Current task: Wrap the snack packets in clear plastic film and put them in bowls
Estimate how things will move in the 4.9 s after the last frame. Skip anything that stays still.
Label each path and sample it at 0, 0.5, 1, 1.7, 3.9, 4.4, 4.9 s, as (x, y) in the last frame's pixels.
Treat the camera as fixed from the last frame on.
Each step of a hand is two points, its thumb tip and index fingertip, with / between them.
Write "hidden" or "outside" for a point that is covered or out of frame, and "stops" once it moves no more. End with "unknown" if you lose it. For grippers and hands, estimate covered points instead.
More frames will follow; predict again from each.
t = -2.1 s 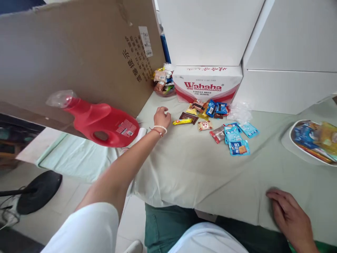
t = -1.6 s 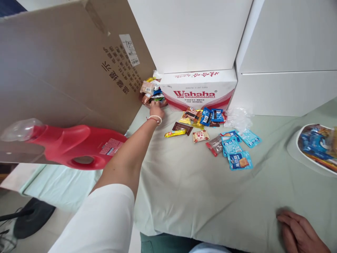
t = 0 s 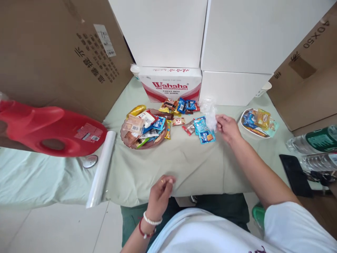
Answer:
clear plastic film sheet: (211, 118) (194, 170) (189, 172) (195, 171) (186, 160) (187, 160) (192, 171)
left hand: (174, 178)/(177, 180) (186, 163)/(182, 166) (194, 176)/(186, 165) (176, 177)/(174, 173) (161, 157)/(158, 159) (181, 169)/(182, 165) (176, 170)/(178, 164)
right hand: (214, 117)/(213, 119) (203, 163)/(201, 164) (196, 167)/(196, 169) (213, 158)/(214, 162) (217, 144)/(221, 144) (195, 178)/(192, 178) (209, 191)/(203, 190)

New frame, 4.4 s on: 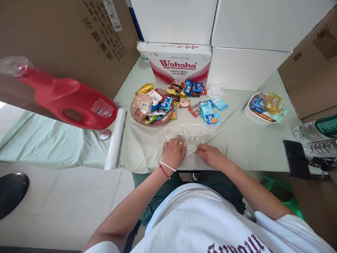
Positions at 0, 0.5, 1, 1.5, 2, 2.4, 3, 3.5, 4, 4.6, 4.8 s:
clear plastic film sheet: (191, 139) (195, 149) (202, 148) (201, 147) (199, 149) (197, 150) (201, 149) (202, 151) (197, 149) (193, 136) (192, 136)
stack of light blue snack packets: (211, 118) (211, 118) (211, 118) (231, 120) (204, 110) (201, 108) (220, 116) (193, 143) (196, 143) stops
left hand: (185, 147)/(186, 143) (181, 146)/(182, 142) (181, 148)/(182, 139) (180, 145)/(179, 134) (180, 146)/(179, 135) (180, 146)/(180, 136) (181, 146)/(178, 135) (180, 145)/(178, 134) (179, 168)/(184, 156) (164, 138)/(162, 132) (181, 153)/(186, 146)
right hand: (198, 155)/(194, 156) (210, 165)/(204, 165) (217, 112)/(215, 106) (227, 113)/(231, 117) (205, 108)/(208, 109) (204, 107)/(208, 98) (218, 119)/(217, 114) (193, 140)/(189, 136) (215, 169)/(209, 165) (209, 125)/(207, 121) (194, 127)/(191, 115)

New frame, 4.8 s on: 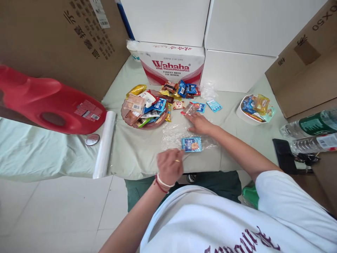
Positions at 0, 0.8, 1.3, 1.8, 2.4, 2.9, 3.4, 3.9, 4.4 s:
clear plastic film sheet: (188, 138) (188, 145) (193, 141) (186, 139) (193, 135) (255, 97) (247, 105) (249, 103) (251, 101)
stack of light blue snack packets: (192, 145) (190, 143) (191, 140) (186, 139) (193, 135) (255, 97) (247, 105) (249, 103) (251, 101)
left hand: (177, 155)/(182, 148) (164, 144)/(160, 142) (194, 149)/(196, 144) (191, 154)/(194, 148) (172, 152)/(174, 149) stops
right hand: (190, 128)/(186, 116) (192, 152)/(181, 150) (197, 160)/(194, 159) (193, 138)/(191, 136) (182, 142)/(183, 137) (258, 90)/(255, 90) (251, 95)/(247, 95) (235, 87)/(233, 87) (221, 76)/(221, 79)

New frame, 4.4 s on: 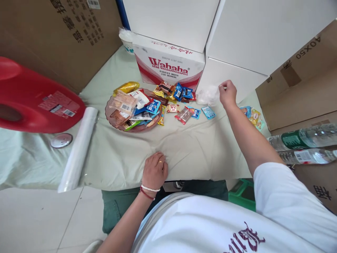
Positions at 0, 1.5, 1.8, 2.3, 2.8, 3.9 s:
clear plastic film sheet: (209, 94) (198, 158) (205, 172) (194, 159) (190, 152) (186, 159)
left hand: (163, 161)/(168, 158) (188, 161)/(184, 160) (185, 157)/(186, 159) (190, 158)/(185, 157) (172, 147)/(168, 151) (175, 156)/(178, 154)
right hand: (218, 85)/(218, 88) (212, 149)/(210, 152) (212, 153)/(211, 156) (218, 149)/(210, 147) (199, 161)/(199, 161) (196, 150)/(192, 140)

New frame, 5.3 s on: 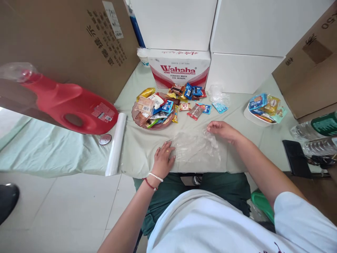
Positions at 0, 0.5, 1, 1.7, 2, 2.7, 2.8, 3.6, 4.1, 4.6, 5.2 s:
clear plastic film sheet: (196, 147) (198, 140) (201, 144) (202, 144) (202, 145) (201, 146) stops
light blue snack packet: (220, 107) (220, 107) (220, 107) (224, 101) (228, 103) (207, 101) (213, 96) (219, 106) (226, 108) (223, 158) (193, 138)
light blue snack packet: (205, 109) (205, 109) (205, 109) (205, 109) (205, 109) (205, 109) (205, 109) (218, 109) (226, 116) (221, 161) (191, 141)
left hand: (173, 156)/(175, 150) (197, 147)/(197, 143) (180, 148)/(178, 136) (180, 149)/(178, 137) (180, 150)/(178, 138) (180, 149)/(178, 138) (181, 149)/(178, 138) (181, 149)/(179, 138) (181, 149)/(179, 137) (187, 155)/(179, 137) unknown
right hand: (205, 130)/(207, 131) (199, 149)/(193, 144) (223, 124)/(220, 124) (223, 103)/(226, 102) (223, 103)/(229, 95) (208, 102)/(209, 100) (210, 98)/(211, 97) (220, 106)/(221, 101) (225, 112)/(225, 110) (226, 156)/(220, 159) (197, 141)/(190, 139)

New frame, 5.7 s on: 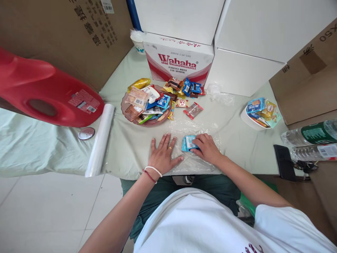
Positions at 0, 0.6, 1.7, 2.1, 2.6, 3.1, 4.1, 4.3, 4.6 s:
clear plastic film sheet: (195, 146) (195, 145) (195, 146) (195, 148) (197, 148) (195, 147) (191, 148) (192, 148) (191, 139)
light blue snack packet: hidden hidden hidden (199, 111) (192, 142) (190, 142) (190, 145) stops
left hand: (182, 157)/(176, 138) (178, 153)/(173, 138) (179, 154)/(172, 136) (180, 156)/(172, 136) (181, 157)/(172, 137) (179, 154)/(172, 137) (159, 156)/(172, 146) (161, 168)/(170, 151) (164, 146)/(165, 147)
right hand: (191, 150)/(191, 143) (194, 102)/(191, 102) (195, 92)/(195, 91) (208, 109)/(208, 113) (200, 145)/(200, 133) (194, 152)/(194, 139) (204, 180)/(200, 166) (212, 169)/(206, 168) (213, 146)/(209, 148)

